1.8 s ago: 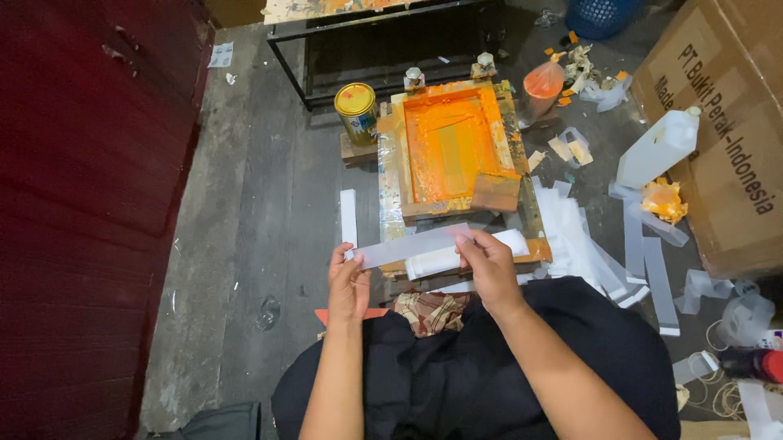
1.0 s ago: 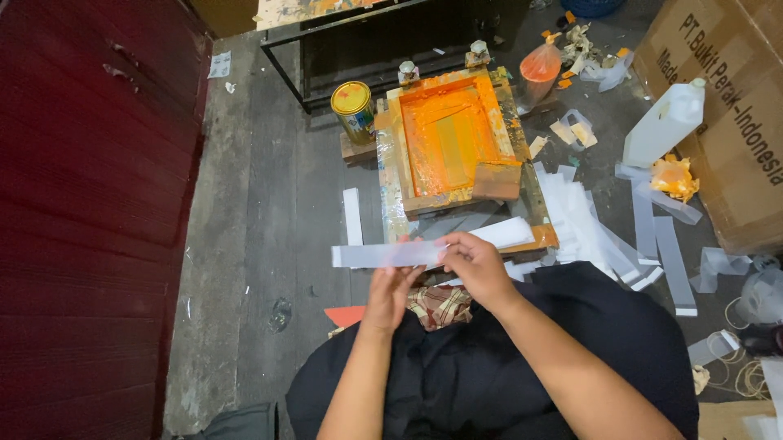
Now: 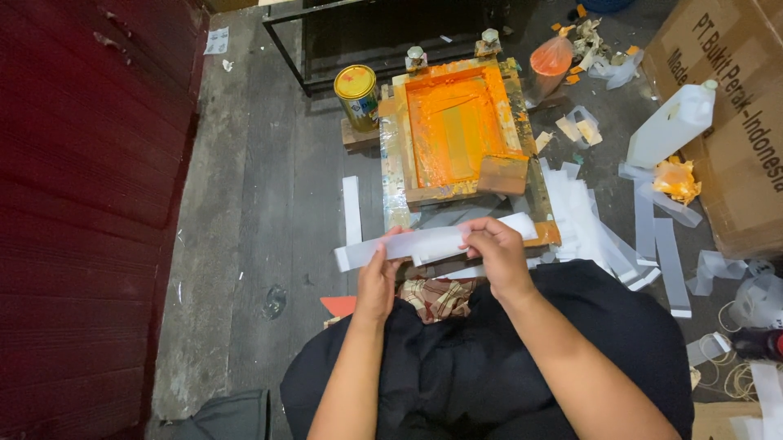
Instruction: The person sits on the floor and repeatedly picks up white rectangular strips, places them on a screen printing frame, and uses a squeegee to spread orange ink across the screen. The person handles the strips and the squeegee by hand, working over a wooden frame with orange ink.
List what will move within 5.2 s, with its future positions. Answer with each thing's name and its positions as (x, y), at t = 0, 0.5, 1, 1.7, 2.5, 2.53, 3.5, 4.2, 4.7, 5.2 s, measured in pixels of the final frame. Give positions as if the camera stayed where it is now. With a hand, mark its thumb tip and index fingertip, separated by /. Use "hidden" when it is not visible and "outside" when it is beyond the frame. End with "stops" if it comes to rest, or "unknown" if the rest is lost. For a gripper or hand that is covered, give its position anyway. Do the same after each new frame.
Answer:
translucent white strip: (404, 246) (427, 232) (430, 230) (432, 226) (442, 220) (444, 221) (481, 234) (429, 234) (404, 244) (404, 254)
left hand: (382, 244)/(398, 229) (379, 238)/(385, 230) (386, 240)/(384, 234) (386, 242)/(385, 242) (393, 254)/(387, 232) (393, 254)/(387, 232) (410, 262)/(417, 248) (380, 238)/(375, 236) (392, 247)/(398, 223) (404, 245)/(423, 232)
right hand: (466, 236)/(461, 228) (487, 220)/(484, 213) (487, 219)/(487, 211) (491, 221)/(487, 213) (492, 220)/(506, 195) (491, 221)/(502, 196) (440, 243)/(440, 232) (471, 224)/(465, 214) (447, 243)/(442, 227) (431, 259)/(424, 243)

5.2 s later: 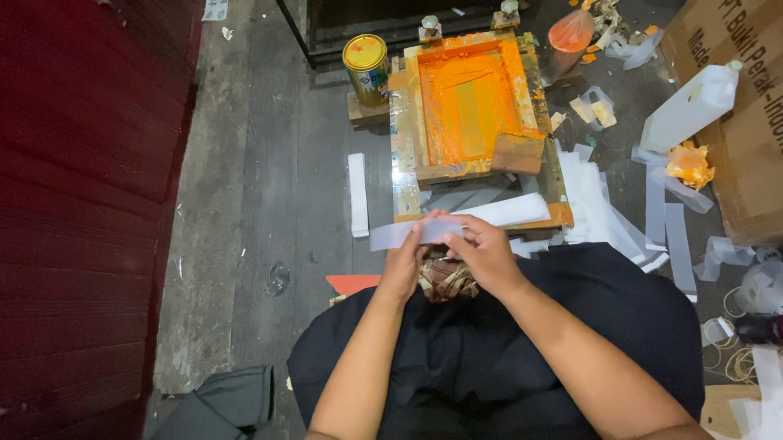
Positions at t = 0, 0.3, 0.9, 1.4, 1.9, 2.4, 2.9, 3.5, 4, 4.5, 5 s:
translucent white strip: (418, 232) (421, 217) (434, 203) (377, 184) (350, 184) (364, 187) (364, 193) (359, 199) (356, 193) stops
left hand: (419, 222)/(437, 210) (394, 214)/(405, 207) (375, 227)/(366, 215) (327, 244)/(324, 234) (338, 232)/(339, 235) (359, 222)/(354, 227) (362, 221)/(352, 220) (371, 226)/(362, 220) (368, 220)/(348, 204) (428, 241)/(417, 217) (447, 253)/(441, 235)
right hand: (447, 237)/(440, 221) (467, 222)/(465, 205) (483, 209)/(481, 198) (396, 169)/(392, 152) (324, 146)/(323, 148) (353, 141)/(345, 147) (345, 166)/(338, 149) (332, 186)/(326, 159) (398, 190)/(393, 138) (511, 201)/(504, 173) (517, 232)/(503, 210)

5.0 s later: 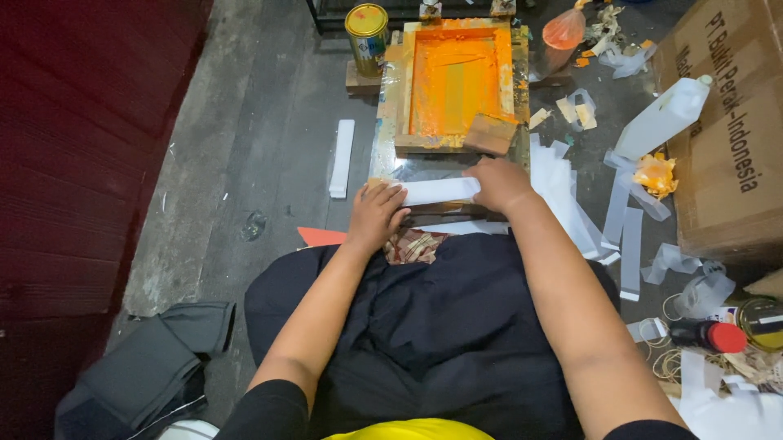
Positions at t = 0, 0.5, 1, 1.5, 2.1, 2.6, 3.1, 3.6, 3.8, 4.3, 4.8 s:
translucent white strip: (438, 191) (434, 193) (433, 194) (430, 184) (423, 173) (437, 164) (423, 137) (385, 131) (374, 122) (356, 157) (359, 154)
left hand: (408, 210)/(407, 192) (399, 209)/(404, 201) (393, 208)/(400, 201) (382, 201)/(384, 192) (377, 190)/(372, 177) (408, 181)/(400, 158) (383, 164)/(377, 149) (351, 149)/(349, 139) (326, 144)/(351, 139) (401, 169)/(414, 153) (382, 157)/(409, 151)
right hand: (474, 197)/(466, 178) (475, 197)/(468, 182) (477, 197)/(470, 180) (471, 176)/(468, 169) (451, 178)/(451, 172) (403, 183)/(397, 177) (430, 143)/(426, 144) (453, 137)/(454, 130) (449, 139)/(451, 131) (400, 179)/(400, 172) (412, 174)/(413, 167)

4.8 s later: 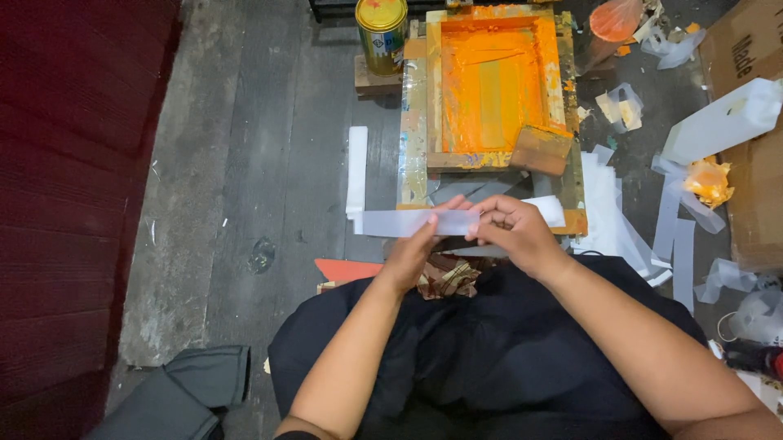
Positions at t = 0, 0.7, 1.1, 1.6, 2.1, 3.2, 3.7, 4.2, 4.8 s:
translucent white strip: (416, 222) (443, 192) (441, 190) (447, 190) (449, 196) (453, 189) (454, 190) (463, 194) (472, 195)
left hand: (437, 214)/(462, 198) (382, 186)/(393, 185) (384, 186)/(380, 191) (385, 196)/(383, 188) (384, 193)/(384, 192) (378, 199)/(386, 193) (384, 193)/(385, 185) (396, 198)/(389, 183) (402, 199)/(396, 187)
right hand: (471, 230)/(468, 218) (517, 190)/(515, 183) (511, 189)/(513, 180) (516, 190)/(515, 180) (524, 189)/(514, 179) (511, 187)/(515, 179) (514, 187)/(522, 169) (512, 188)/(516, 163) (500, 200)/(496, 165)

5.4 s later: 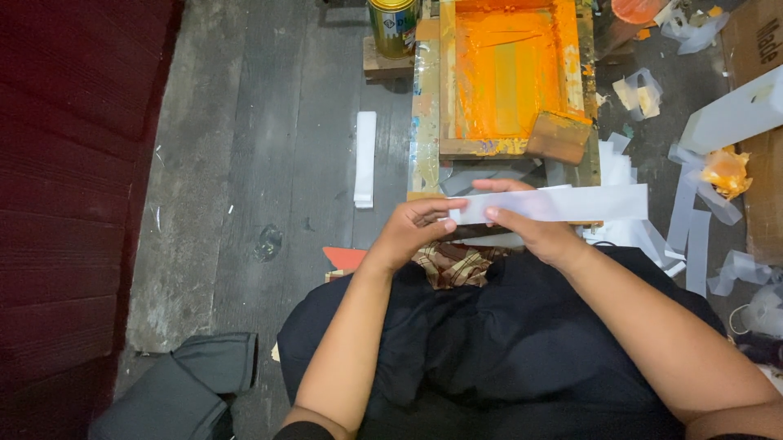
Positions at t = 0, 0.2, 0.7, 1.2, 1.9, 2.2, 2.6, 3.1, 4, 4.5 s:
translucent white strip: (548, 204) (556, 202) (491, 200) (447, 195) (439, 191) (434, 203) (436, 202) (450, 185) (455, 181) (457, 177)
left hand: (461, 226)/(463, 201) (464, 231)/(467, 208) (407, 179)/(418, 188) (366, 176)/(378, 191) (420, 192)/(422, 165) (447, 208)/(455, 182) (433, 196)/(453, 185) (396, 178)/(416, 170) (391, 175)/(399, 166) (402, 181)/(397, 168)
right hand: (484, 210)/(475, 179) (484, 210)/(474, 188) (494, 199)/(487, 182) (495, 199)/(490, 177) (498, 195)/(492, 175) (493, 202)/(487, 187) (493, 201)/(487, 185) (509, 185)/(504, 168) (510, 183)/(507, 169) (518, 177)/(514, 167)

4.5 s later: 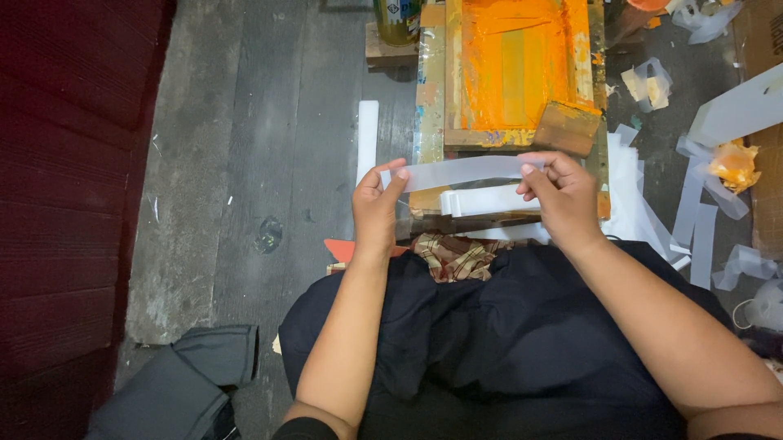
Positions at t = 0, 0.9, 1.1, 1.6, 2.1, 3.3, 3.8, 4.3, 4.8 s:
translucent white strip: (462, 169) (480, 167) (479, 170) (474, 183) (469, 174) (513, 102) (520, 102) (523, 144) hidden
wooden squeegee: (566, 127) (566, 127) (566, 127) (561, 130) (581, 104) outside outside (613, 114) (594, 143)
wooden screen printing frame with orange ink: (519, 65) (519, 65) (519, 65) (519, 66) (530, 53) outside (539, 3) (524, 52) (518, 62)
left hand: (406, 172)/(401, 159) (414, 183)/(408, 175) (413, 185)/(407, 176) (416, 190)/(409, 180) (418, 184)/(411, 179) (528, 182)/(515, 151) (548, 171)/(528, 138) (476, 208)/(469, 184) (447, 209)/(438, 195)
right hand: (525, 170)/(521, 159) (563, 137)/(551, 125) (550, 166)/(560, 113) (541, 157)/(542, 100) (547, 136)/(556, 85) (589, 42)/outside (578, 60)/(605, 7) (545, 141)/(541, 85) (548, 155)/(552, 106)

